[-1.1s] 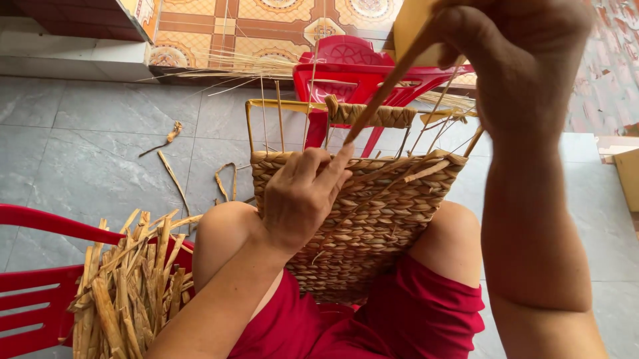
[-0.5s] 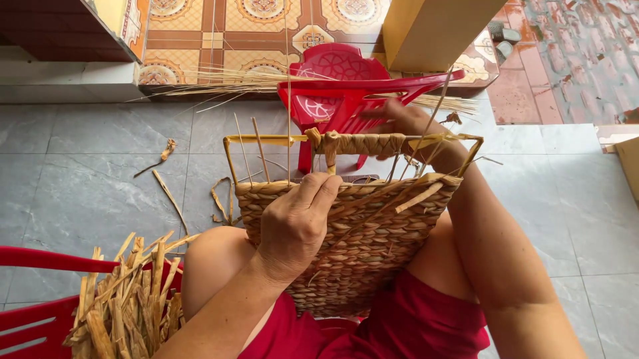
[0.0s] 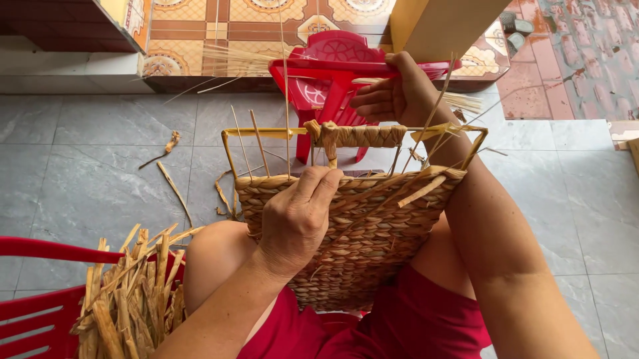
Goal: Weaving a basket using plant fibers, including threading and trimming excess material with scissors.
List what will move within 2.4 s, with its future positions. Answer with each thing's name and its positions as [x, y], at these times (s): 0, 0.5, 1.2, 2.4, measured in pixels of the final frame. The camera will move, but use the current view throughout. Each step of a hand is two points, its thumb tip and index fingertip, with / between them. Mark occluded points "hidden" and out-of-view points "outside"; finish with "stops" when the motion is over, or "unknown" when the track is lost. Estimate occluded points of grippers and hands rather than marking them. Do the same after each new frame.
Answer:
woven basket with yellow frame: [351, 225] [354, 218] [355, 204] [361, 210]
flat dried plant fiber strand: [330, 146] [330, 153] [342, 106] [371, 120]
left hand: [322, 187]/[336, 171] [326, 186]/[340, 165] [329, 173]/[332, 169] [332, 182]/[342, 175]
right hand: [391, 58]/[358, 91] [352, 175]/[321, 158] [341, 110]/[346, 81] [380, 103]/[358, 121]

